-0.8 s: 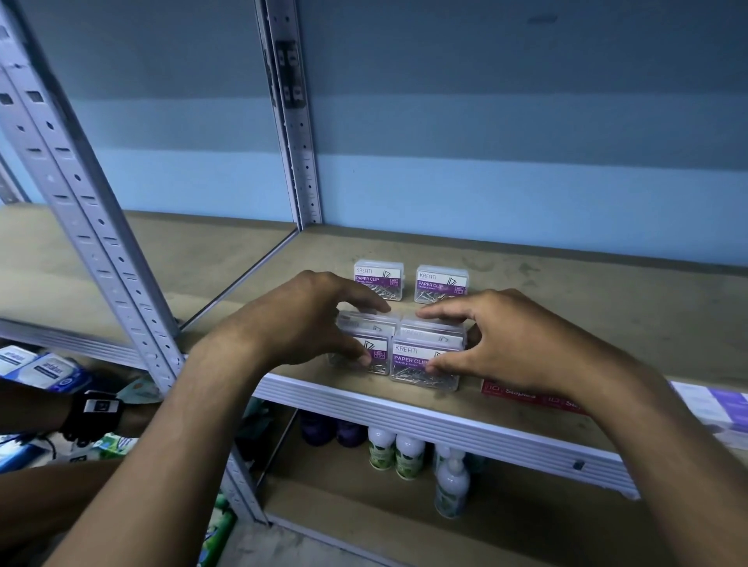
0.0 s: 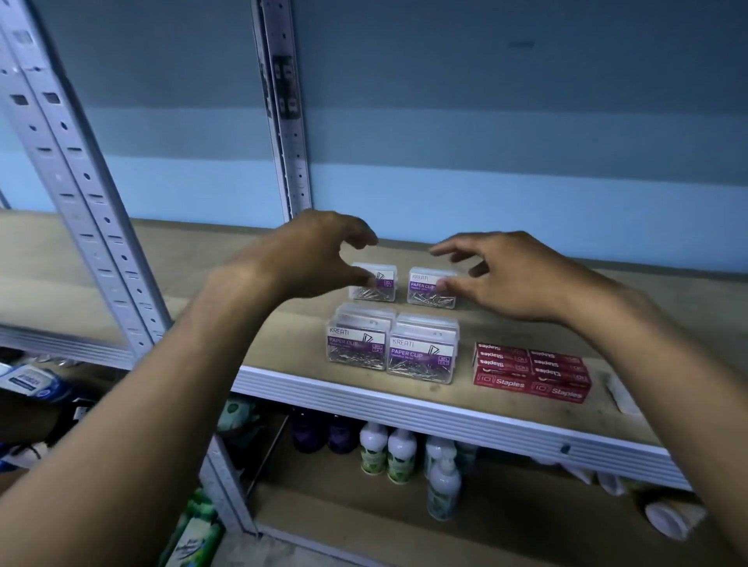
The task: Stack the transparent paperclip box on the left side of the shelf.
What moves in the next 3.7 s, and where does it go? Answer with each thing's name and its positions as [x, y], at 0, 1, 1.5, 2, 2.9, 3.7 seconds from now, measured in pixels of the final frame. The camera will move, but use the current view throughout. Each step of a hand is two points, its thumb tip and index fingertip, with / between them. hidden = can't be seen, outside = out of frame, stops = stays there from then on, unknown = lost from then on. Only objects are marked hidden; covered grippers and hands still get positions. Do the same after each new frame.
clear paperclip box with purple label: [375, 283] [374, 283] [372, 279] [371, 303] [372, 305] [377, 307]
clear paperclip box with purple label: [431, 288] [431, 288] [427, 285] [428, 310] stops
left hand: [378, 278]/[377, 238] [367, 272]/[390, 260] [371, 262]/[393, 249] [369, 293]/[393, 283] [373, 354]/[390, 304] [386, 348]/[402, 281]
right hand: [432, 286]/[426, 251] [437, 277]/[414, 261] [431, 276]/[410, 258] [432, 303]/[406, 289] [412, 370]/[410, 307] [417, 356]/[413, 266]

